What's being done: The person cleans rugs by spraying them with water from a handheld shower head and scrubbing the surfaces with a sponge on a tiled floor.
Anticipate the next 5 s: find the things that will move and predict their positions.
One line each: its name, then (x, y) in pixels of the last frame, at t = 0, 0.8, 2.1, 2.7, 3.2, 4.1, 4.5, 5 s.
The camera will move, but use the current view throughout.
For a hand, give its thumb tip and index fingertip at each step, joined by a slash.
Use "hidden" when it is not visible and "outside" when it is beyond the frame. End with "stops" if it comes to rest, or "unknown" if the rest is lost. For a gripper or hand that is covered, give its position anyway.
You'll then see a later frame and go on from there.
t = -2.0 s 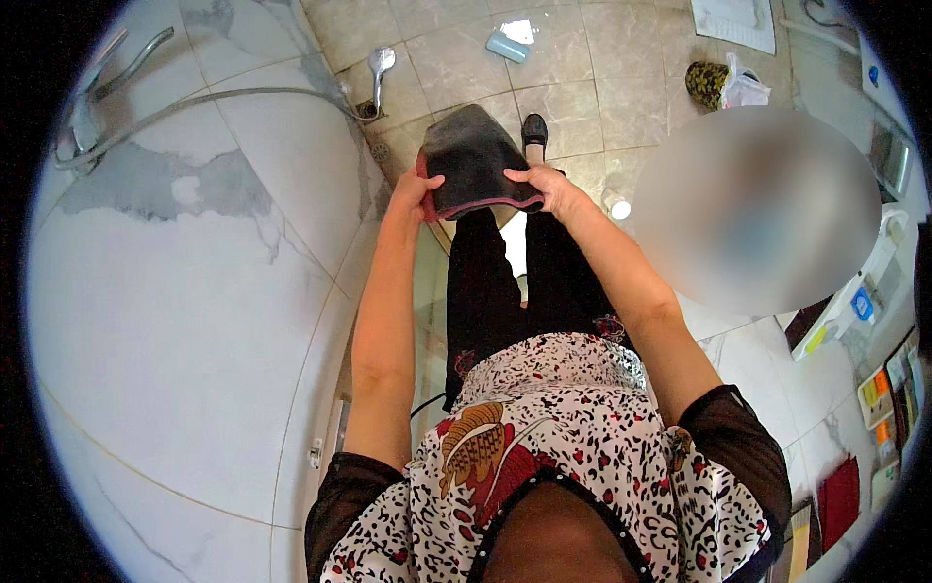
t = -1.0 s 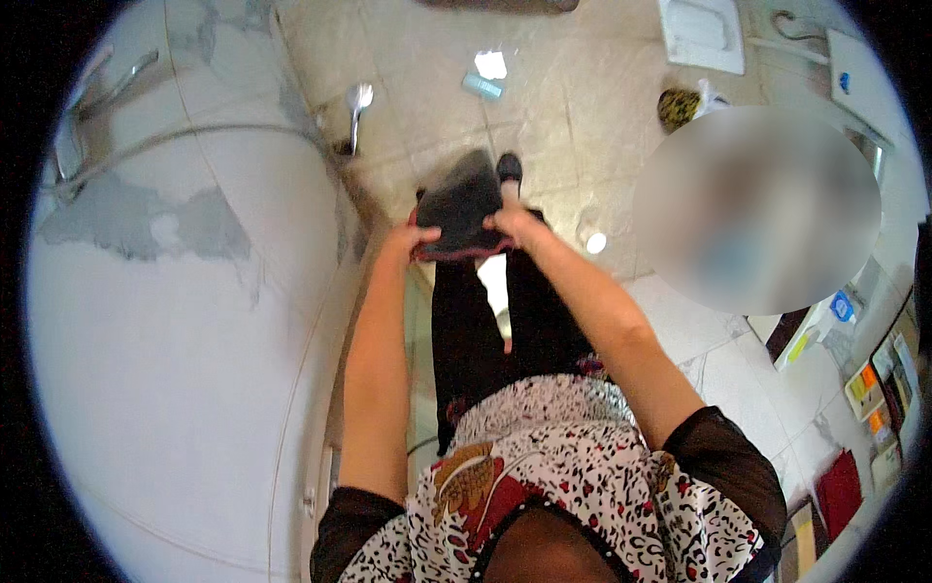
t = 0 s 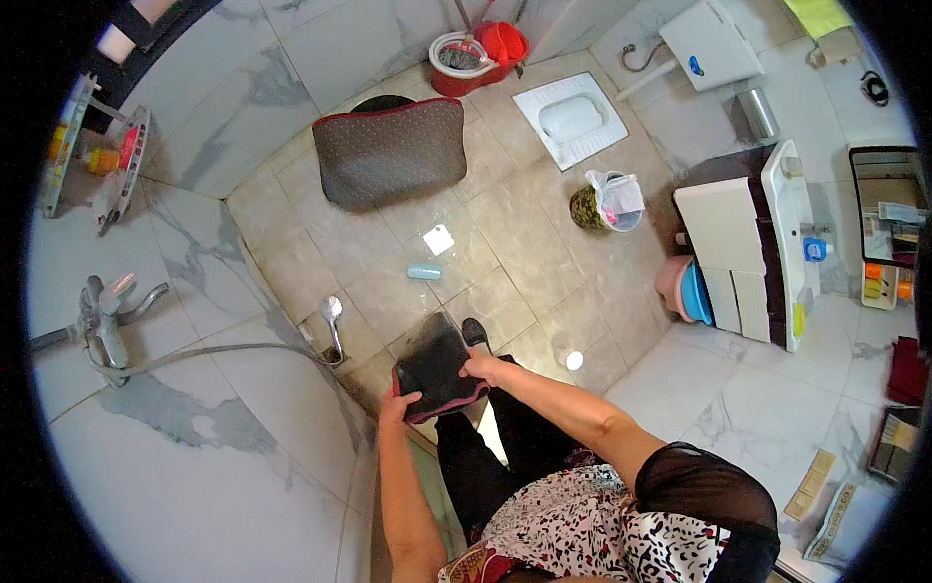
black mat with red trim: (437, 369) (437, 368) (449, 311) (503, 207) (499, 180) (488, 172) (490, 160) (463, 119)
red floral rug with grey backing: (390, 152) (390, 152) (390, 152) (390, 152) (365, 162) (354, 128) (342, 112) (282, 175)
left hand: (412, 410)/(403, 391) (411, 389)/(403, 366) (419, 336)/(419, 331) (389, 238)/(397, 249) (402, 204)/(404, 212) (358, 186)/(358, 191) (287, 183)/(292, 183) (225, 293)/(234, 281)
right hand: (449, 385)/(444, 377) (452, 375)/(449, 360) (475, 313)/(471, 302) (522, 205)/(514, 191) (529, 185)/(518, 167) (520, 175)/(504, 158) (518, 157)/(499, 145) (486, 110)/(464, 97)

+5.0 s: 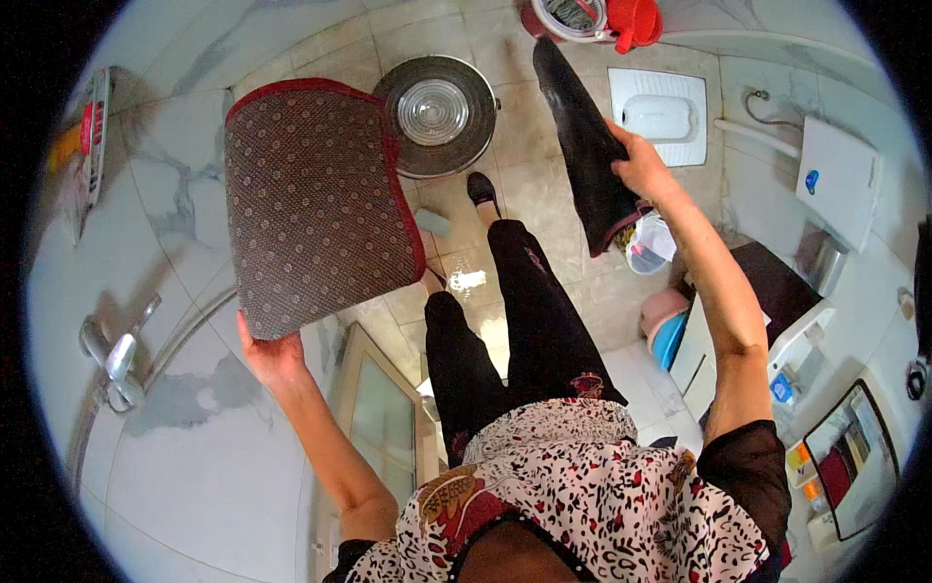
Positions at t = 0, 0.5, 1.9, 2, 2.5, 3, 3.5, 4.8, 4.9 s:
black mat with red trim: (588, 149) (456, 118) (482, 108) (476, 102) (476, 102) (476, 102) hidden hidden hidden
red floral rug with grey backing: (317, 201) (317, 257) (368, 261) (375, 259) (403, 277) (390, 271) (389, 245) (401, 235) (403, 235)
left hand: (240, 309)/(249, 287) (271, 348)/(276, 330) (326, 352)/(335, 334) (335, 347)/(345, 328) (338, 322)/(348, 306) (365, 289)/(353, 282) (388, 265)/(394, 266) (332, 222)/(324, 217) (333, 217)/(325, 212)
right hand: (621, 163)/(606, 120) (515, 141)/(511, 111) (439, 148)/(439, 147) (428, 142)/(424, 145) (505, 186)/(495, 177) (392, 278)/(400, 268) (409, 286)/(410, 283) (426, 233)/(435, 230) (432, 222)/(434, 228)

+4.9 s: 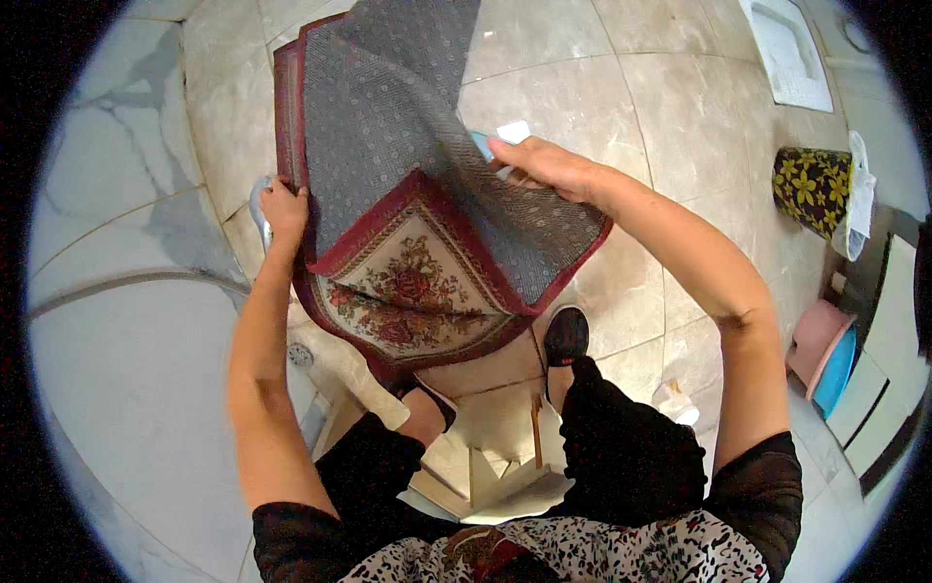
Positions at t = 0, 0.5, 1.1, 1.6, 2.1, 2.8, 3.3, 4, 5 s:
red floral rug with grey backing: (415, 189) (403, 196) (403, 196) (412, 181) (405, 175) (428, 168) (424, 189) (458, 141) (458, 141)
chrome handheld shower head: (259, 200) (259, 200) (267, 166) (286, 175) (264, 172) (263, 177) (219, 182) (284, 174) (275, 180)
light blue scrubbing sponge: (484, 147) (519, 107) (572, 92) (424, 133) (473, 122) (444, 202) (568, 135) (740, 144) (335, 92)
left hand: (291, 183)/(279, 175) (264, 227)/(264, 234) (287, 188)/(280, 200) (292, 192)/(296, 193) (264, 198)/(262, 195) (274, 206)/(270, 203) (244, 201)/(240, 217) (291, 198)/(280, 204) (287, 199)/(289, 198)
right hand: (486, 149)/(491, 176) (531, 103)/(517, 91) (574, 99)/(583, 104) (435, 136)/(443, 114) (478, 123)/(491, 117) (449, 189)/(459, 178) (579, 133)/(587, 136) (725, 145)/(737, 148) (355, 105)/(348, 68)

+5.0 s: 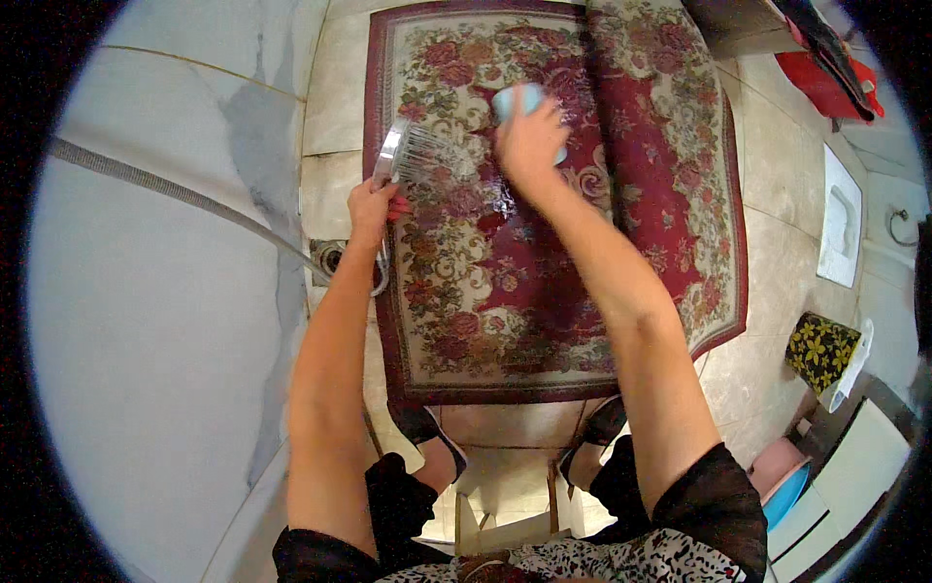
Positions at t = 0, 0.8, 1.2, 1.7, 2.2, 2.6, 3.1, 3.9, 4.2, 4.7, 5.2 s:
chrome handheld shower head: (390, 154) (395, 156) (396, 157) (392, 151) (384, 152) (374, 149) (391, 138) (421, 181) (431, 196) (439, 217) (416, 222)
light blue scrubbing sponge: (524, 114) (460, 11) outside (558, 15) (515, 148) (503, 144) (551, 138) (573, 251) (492, 324) (544, 380) (596, 352)
left hand: (393, 180)/(393, 180) (399, 184)/(402, 185) (401, 182)/(405, 185) (401, 179)/(404, 183) (394, 177)/(396, 185) (389, 172)/(390, 184) (401, 159)/(400, 161) (411, 194)/(403, 191) (429, 211)/(413, 201) (424, 256)/(410, 242) (406, 266)/(400, 268)
right hand: (514, 131)/(528, 94) (456, 37)/(462, 12) (419, 18)/(429, 0) (545, 39)/(553, 11) (530, 170)/(520, 143) (511, 164)/(501, 128) (555, 125)/(580, 108) (577, 260)/(564, 236) (513, 318)/(494, 290) (535, 367)/(542, 339) (522, 276)/(550, 258)

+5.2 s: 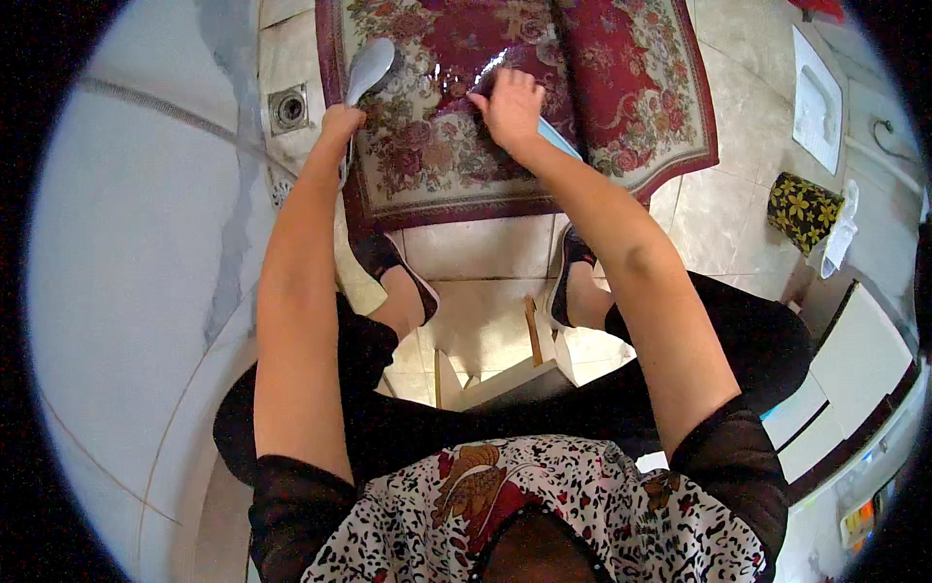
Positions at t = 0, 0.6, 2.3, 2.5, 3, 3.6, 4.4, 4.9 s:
chrome handheld shower head: (368, 70) (365, 84) (155, 146) (186, 118) (188, 197) (247, 167) (383, 33) (377, 33)
light blue scrubbing sponge: (558, 141) (558, 141) (549, 157) (558, 161) (522, 193) (500, 183) (485, 108) (459, 39)
left hand: (361, 111)/(356, 115) (362, 120)/(361, 122) (166, 139)/(167, 151) (182, 141)/(180, 139) (197, 173)/(189, 173) (272, 135)/(271, 129) (379, 75)/(374, 76) (368, 67)/(357, 72)
right hand: (472, 92)/(499, 75) (466, 110)/(468, 108) (546, 163)/(571, 127) (545, 173)/(574, 136) (521, 210)/(531, 160) (488, 179)/(509, 164) (498, 129)/(478, 94) (454, 45)/(467, 24)

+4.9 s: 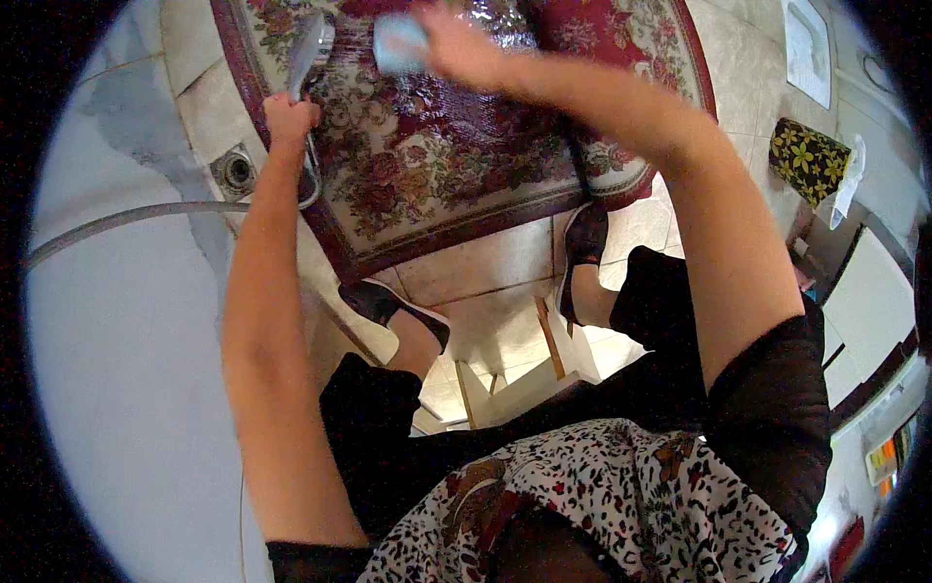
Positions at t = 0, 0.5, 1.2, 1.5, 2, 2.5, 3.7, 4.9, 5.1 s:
red floral rug with grey backing: (466, 117) (466, 117) (467, 54) (499, 27) (487, 52) (504, 50) (524, 25) (500, 14) (500, 14)
chrome handheld shower head: (309, 55) (316, 55) (316, 59) (328, 50) (299, 71) (304, 65) (513, 55) outside outside
light blue scrubbing sponge: (405, 44) (448, 55) (492, 152) (492, 152) (492, 152) (492, 152) (492, 152) outside outside
left hand: (309, 96)/(298, 105) (318, 99)/(310, 100) (311, 99)/(302, 98) (320, 83)/(313, 87) (294, 107)/(287, 111) (301, 106)/(297, 101) (476, 70)/(474, 44) outside outside
right hand: (401, 50)/(411, 20) (460, 77)/(438, 41) (547, 71)/(534, 33) (583, 36)/outside (732, 66)/(730, 66) (717, 46)/(761, 43) outside outside outside

